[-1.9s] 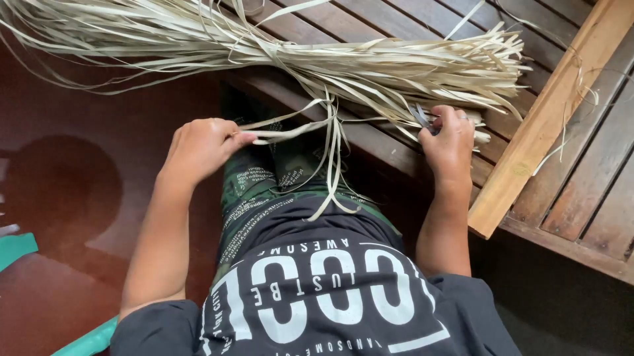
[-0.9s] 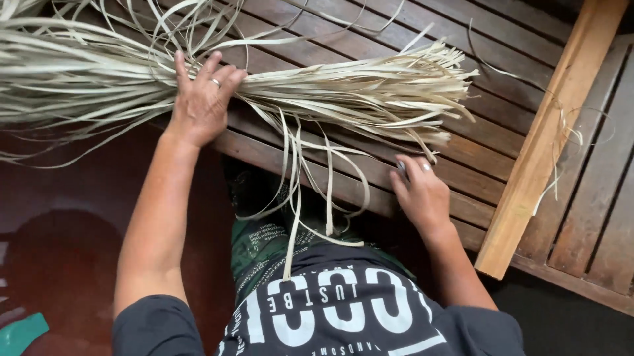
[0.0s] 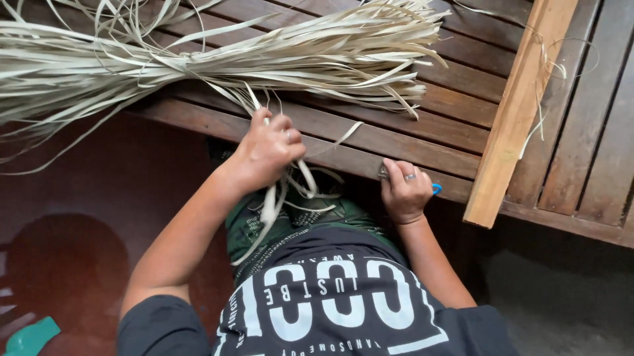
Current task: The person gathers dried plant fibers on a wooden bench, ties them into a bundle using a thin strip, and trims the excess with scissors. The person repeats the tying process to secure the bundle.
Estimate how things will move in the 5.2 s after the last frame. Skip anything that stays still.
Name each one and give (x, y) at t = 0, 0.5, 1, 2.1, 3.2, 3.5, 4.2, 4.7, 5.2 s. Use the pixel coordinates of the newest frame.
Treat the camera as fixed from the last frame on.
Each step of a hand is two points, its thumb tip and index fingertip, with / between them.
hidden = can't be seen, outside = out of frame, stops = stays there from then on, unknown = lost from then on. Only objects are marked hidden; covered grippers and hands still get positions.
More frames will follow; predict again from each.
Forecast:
bundle of dried pale fibers: (213, 65) (235, 81) (234, 82) (214, 69) (232, 86) stops
blue-handled scissors: (426, 186) (436, 149) (427, 183) (449, 119) (387, 189) (401, 168) (419, 148) (425, 138) (425, 138)
wide dried leaf strip: hidden hidden hidden hidden (336, 172) (360, 141) (352, 117) (349, 139) (342, 144)
left hand: (292, 149)/(294, 154) (318, 210)/(315, 209) (322, 195)/(336, 187) (319, 159)/(314, 165) (341, 162)/(359, 159) (343, 159)/(354, 159) (347, 129)/(348, 133) (345, 144)/(349, 144) (337, 146)/(334, 133)
right hand: (387, 166)/(387, 160) (391, 125)/(392, 111) (385, 159)/(385, 156) (405, 97)/(402, 90) (363, 162)/(364, 153) (365, 139)/(368, 123) (416, 112)/(427, 86) (348, 146)/(356, 142) (343, 149)/(346, 149)

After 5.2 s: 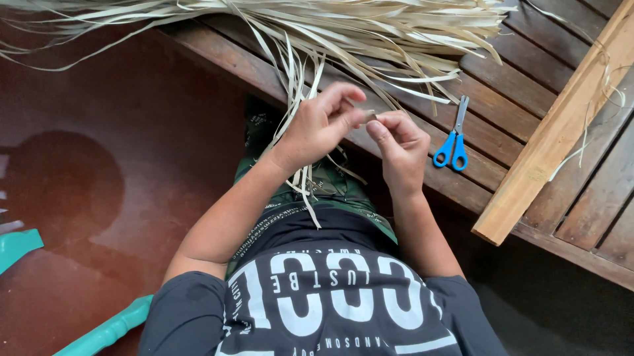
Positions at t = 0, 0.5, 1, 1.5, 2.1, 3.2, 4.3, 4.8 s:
wide dried leaf strip: (369, 116) (347, 133) (339, 140) (346, 142) (338, 145) (326, 150) (348, 142) (349, 135)
left hand: (364, 115)/(364, 100) (350, 136)/(347, 131) (340, 145)/(342, 132) (342, 148)/(347, 129) (343, 137)/(351, 115) (318, 152)/(322, 151) (345, 146)/(345, 145) (347, 141)/(350, 140)
right hand: (368, 123)/(371, 124) (352, 137)/(352, 140) (339, 150)/(342, 148) (341, 154)/(345, 153) (336, 151)/(338, 150) (326, 155)/(329, 156) (351, 144)/(352, 147) (355, 142)/(358, 136)

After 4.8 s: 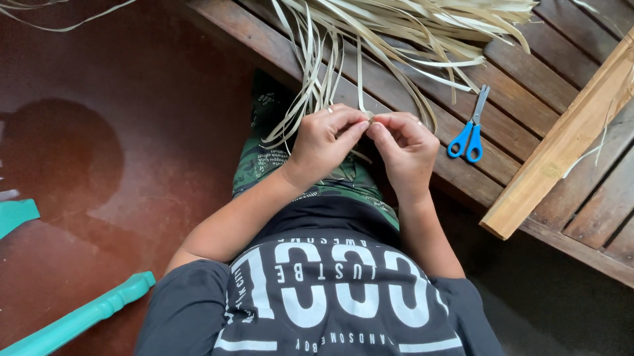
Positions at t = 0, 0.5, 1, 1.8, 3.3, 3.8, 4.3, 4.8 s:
wide dried leaf strip: (369, 117) (382, 124) (386, 128) (391, 128) (392, 129) (389, 133) (392, 129) (388, 133)
left hand: (366, 123)/(369, 122) (381, 131)/(385, 134) (381, 131)/(386, 133) (388, 134)/(394, 134) (392, 134)/(395, 132) (383, 130)/(387, 127) (388, 134)/(388, 133) (380, 140)/(380, 139)
right hand: (373, 125)/(377, 119) (392, 132)/(390, 133) (389, 130)/(390, 126) (400, 131)/(398, 132) (394, 134)/(393, 132) (394, 130)/(395, 128) (395, 132)/(393, 132) (388, 139)/(389, 142)

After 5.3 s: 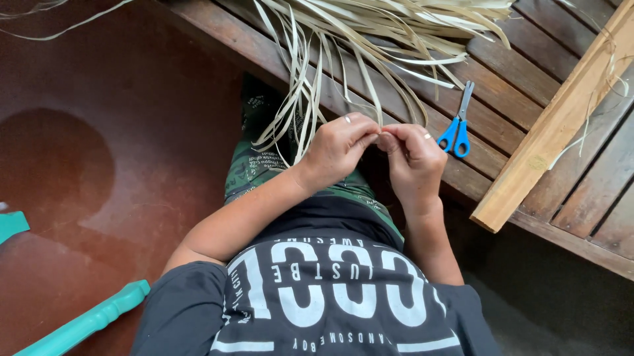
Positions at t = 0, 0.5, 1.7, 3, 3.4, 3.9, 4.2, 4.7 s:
wide dried leaf strip: (380, 128) (377, 129) (357, 110) (334, 72) (344, 73) (348, 89) (359, 88) (382, 101)
left hand: (378, 132)/(384, 135) (370, 134)/(368, 139) (352, 104)/(358, 111) (351, 59)/(351, 71) (355, 77)/(347, 102) (331, 53)/(329, 65) (339, 69)/(339, 69) (376, 107)/(390, 105)
right hand: (382, 131)/(383, 132) (371, 139)/(385, 136) (382, 119)/(379, 137) (344, 119)/(344, 126) (343, 96)/(341, 100) (372, 125)/(373, 133) (382, 108)/(388, 105) (387, 103)/(390, 103)

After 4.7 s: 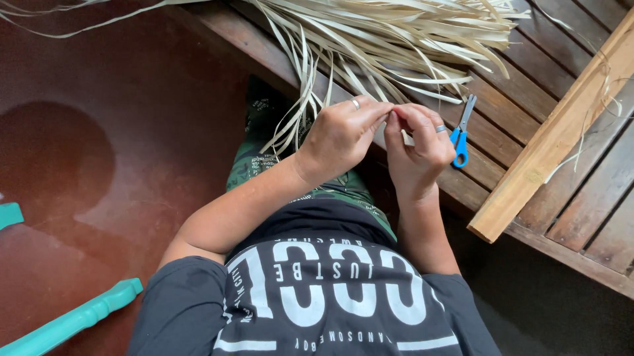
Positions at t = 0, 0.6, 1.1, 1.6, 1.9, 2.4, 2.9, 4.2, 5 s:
wide dried leaf strip: (390, 107) (383, 117) (383, 128) (385, 132) (383, 133) (373, 116) (362, 95) (320, 72) (314, 56)
left hand: (384, 112)/(398, 110) (380, 112)/(388, 112) (386, 120)/(393, 119) (387, 120)/(396, 126) (383, 125)/(388, 125) (367, 94)/(371, 94) (317, 46)/(317, 51) (329, 68)/(341, 76) (297, 7)/(308, 22)
right hand: (395, 109)/(398, 109) (395, 113)/(398, 110) (397, 115)/(394, 121) (400, 117)/(400, 120) (393, 121)/(392, 123) (401, 124)/(401, 125) (422, 132)/(424, 135) (347, 109)/(335, 120) (344, 108)/(336, 115)

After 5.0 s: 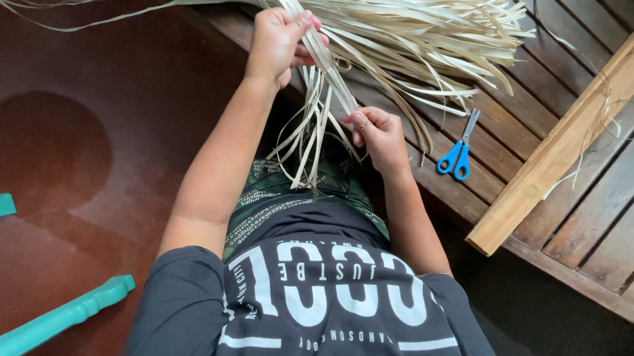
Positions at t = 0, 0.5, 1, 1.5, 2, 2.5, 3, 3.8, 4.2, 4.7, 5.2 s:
wide dried leaf strip: (325, 61) (327, 38) (330, 43) (332, 36) (341, 19) (331, 36) (337, 44) (332, 16) outside (327, 1) outside
left hand: (311, 12)/(321, 27) (340, 23)/(340, 16) (331, 19)/(335, 30) (339, 13)/(343, 25) (354, 37)/(356, 33) outside outside outside outside outside (340, 1)/(318, 7)
right hand: (352, 114)/(344, 120) (333, 64)/(328, 71) (340, 74)/(335, 83) (334, 62)/(330, 67) (337, 50)/(332, 55) (341, 61)/(341, 79) (359, 80)/(360, 98) (337, 32)/(334, 37) (343, 53)/(347, 58) (323, 26)/(328, 31) (337, 10)/(335, 24)

